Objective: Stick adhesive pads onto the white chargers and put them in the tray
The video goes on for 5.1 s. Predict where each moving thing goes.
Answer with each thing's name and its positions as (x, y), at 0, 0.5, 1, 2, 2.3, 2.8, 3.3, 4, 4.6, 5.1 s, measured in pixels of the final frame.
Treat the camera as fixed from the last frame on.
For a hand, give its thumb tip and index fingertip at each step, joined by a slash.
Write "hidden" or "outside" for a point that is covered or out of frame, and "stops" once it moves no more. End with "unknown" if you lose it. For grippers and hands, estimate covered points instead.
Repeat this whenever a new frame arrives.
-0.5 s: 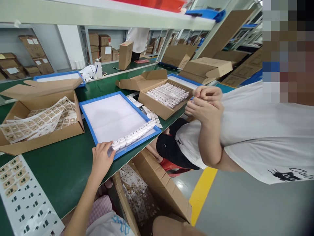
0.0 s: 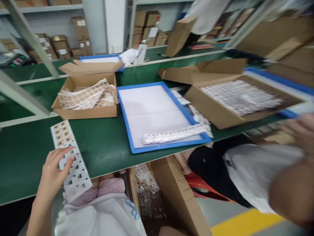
white USB charger: hidden hidden hidden hidden outside outside outside (70, 178) (69, 173) (60, 174)
white sheet of adhesive pads: (70, 159) (75, 157) (85, 164) (79, 168) (67, 167) (61, 160) stops
tan adhesive pad: hidden hidden hidden (41, 161) (26, 164) (29, 177) (21, 179) (9, 184) (13, 180) (22, 178)
left hand: (73, 156)/(74, 149) (62, 146)/(62, 134) (75, 154)/(75, 144) (76, 158)/(76, 141) (65, 156)/(64, 139) outside outside (81, 178)/(75, 169) (81, 167)/(74, 163) (71, 167)/(66, 168)

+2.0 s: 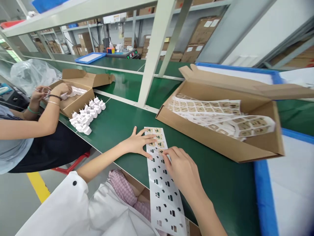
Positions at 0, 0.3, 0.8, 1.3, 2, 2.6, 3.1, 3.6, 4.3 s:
white USB charger: hidden (88, 130) (88, 129) (89, 126) (173, 189) (171, 182) (166, 176) (193, 196) (189, 199)
white sheet of adhesive pads: (162, 176) (163, 170) (166, 160) stops
tan adhesive pad: (162, 151) (174, 155) (163, 166) (169, 169) (216, 214) (202, 199) (205, 201) (256, 203) (213, 214)
left hand: (152, 157)/(158, 141) (147, 148)/(154, 133) (84, 130)/(94, 124) (88, 128)/(91, 128) (183, 201)/(189, 190) (189, 190)/(181, 178) (190, 186)/(167, 172) (205, 214)/(198, 192) (189, 198)/(199, 200)
right hand: (166, 153)/(165, 159) (176, 158)/(175, 165) (163, 169)/(162, 172) (173, 172)/(170, 179) (227, 217)/(216, 232) (210, 203)/(197, 214) (210, 205)/(198, 222) (255, 206)/(230, 221) (225, 222)/outside

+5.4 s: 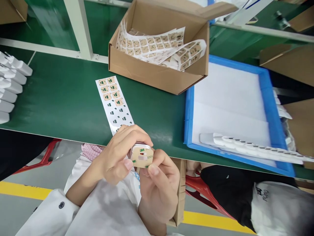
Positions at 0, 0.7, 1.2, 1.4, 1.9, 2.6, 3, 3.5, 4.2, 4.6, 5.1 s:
white USB charger: (140, 152) (140, 153) (142, 153) (143, 153) (144, 153) (145, 154) (145, 152) (144, 152) (144, 151) (144, 150) (143, 143)
tan adhesive pad: (142, 156) (142, 157) (143, 157) (143, 157) (144, 158) (145, 157) (145, 156) (144, 155) (144, 151) (144, 151) (144, 144)
left hand: (146, 170)/(151, 150) (147, 170)/(152, 152) (150, 171)/(153, 152) (153, 171)/(153, 152) (158, 171)/(155, 152) (158, 170)/(155, 152) (158, 171)/(156, 151) (159, 172)/(156, 151) (150, 160)/(158, 145) (141, 156)/(156, 144) (123, 155)/(152, 137)
right hand: (152, 161)/(150, 175) (151, 163)/(149, 176) (152, 162)/(151, 176) (152, 160)/(151, 175) (154, 160)/(152, 174) (153, 158)/(153, 174) (154, 156)/(153, 173) (152, 155)/(153, 171) (146, 156)/(150, 168) (138, 158)/(154, 141) (154, 141)/(147, 145)

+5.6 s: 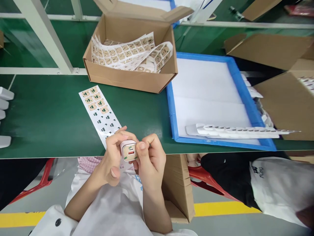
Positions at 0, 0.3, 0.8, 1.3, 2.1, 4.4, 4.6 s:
white USB charger: (129, 151) (133, 148) (141, 152) (152, 160) (147, 166) (191, 126) (193, 127)
white sheet of adhesive pads: (101, 118) (101, 118) (101, 118) (101, 118) (101, 118) hidden (107, 128)
tan adhesive pad: (130, 153) (135, 150) (144, 154) (157, 163) (151, 170) hidden hidden
left hand: (117, 179)/(129, 141) (122, 185)/(133, 139) (141, 159)/(150, 142) (154, 155)/(169, 158) (144, 156)/(176, 161) unknown
right hand: (138, 140)/(143, 154) (125, 142)/(141, 148) (165, 133)/(157, 148) (182, 144)/(164, 160) (179, 148)/(162, 165) (191, 126)/(204, 119) (188, 131)/(186, 124)

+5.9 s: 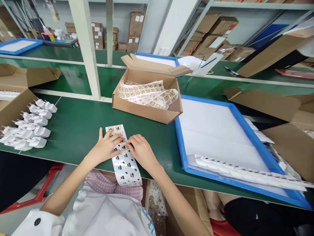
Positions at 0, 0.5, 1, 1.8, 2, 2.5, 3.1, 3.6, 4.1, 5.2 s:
white USB charger: hidden hidden hidden (40, 135) (41, 138) (35, 147) (122, 171) (132, 183) (134, 178) (133, 179)
white sheet of adhesive pads: (123, 156) (124, 156) (120, 155) (101, 141) stops
tan adhesive pad: (125, 146) (124, 148) (126, 149) (109, 153) (117, 152) (133, 155) (147, 177) (139, 176) (155, 164) (132, 178)
left hand: (121, 149)/(124, 140) (122, 152)/(123, 139) (119, 153)/(121, 135) (36, 149)/(48, 136) (33, 149)/(47, 137) (32, 151)/(36, 149) (130, 181)/(126, 164) (135, 185)/(143, 180) (136, 187)/(140, 173) (141, 202)/(142, 177)
right hand: (128, 142)/(126, 146) (130, 143)/(126, 145) (135, 146)/(133, 153) (114, 154)/(118, 163) (121, 153)/(123, 161) (135, 157)/(136, 167) (152, 174)/(151, 186) (150, 178)/(152, 192) (156, 168)/(158, 182) (142, 186)/(144, 201)

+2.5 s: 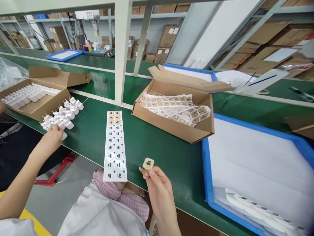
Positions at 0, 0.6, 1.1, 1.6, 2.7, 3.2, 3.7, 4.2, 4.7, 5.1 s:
white USB charger: (62, 134) (133, 177) (140, 193) (143, 188) (144, 187) (144, 187) (144, 187) (145, 189) stops
tan adhesive pad: (148, 163) (162, 184) (153, 185) (175, 181) (145, 192) stops
left hand: (60, 137)/(62, 136) (140, 189)/(139, 171) (144, 196)/(154, 194) (145, 198)/(152, 186) (151, 211)/(154, 189) (150, 210)/(153, 189) (152, 208)/(152, 188) (154, 211)/(154, 191) (155, 209)/(155, 192) (152, 199)/(156, 190)
right hand: (149, 168)/(148, 178) (167, 188)/(162, 201) (164, 191)/(164, 208) (172, 185)/(171, 200) (153, 197)/(153, 215) (151, 195)/(151, 214) stops

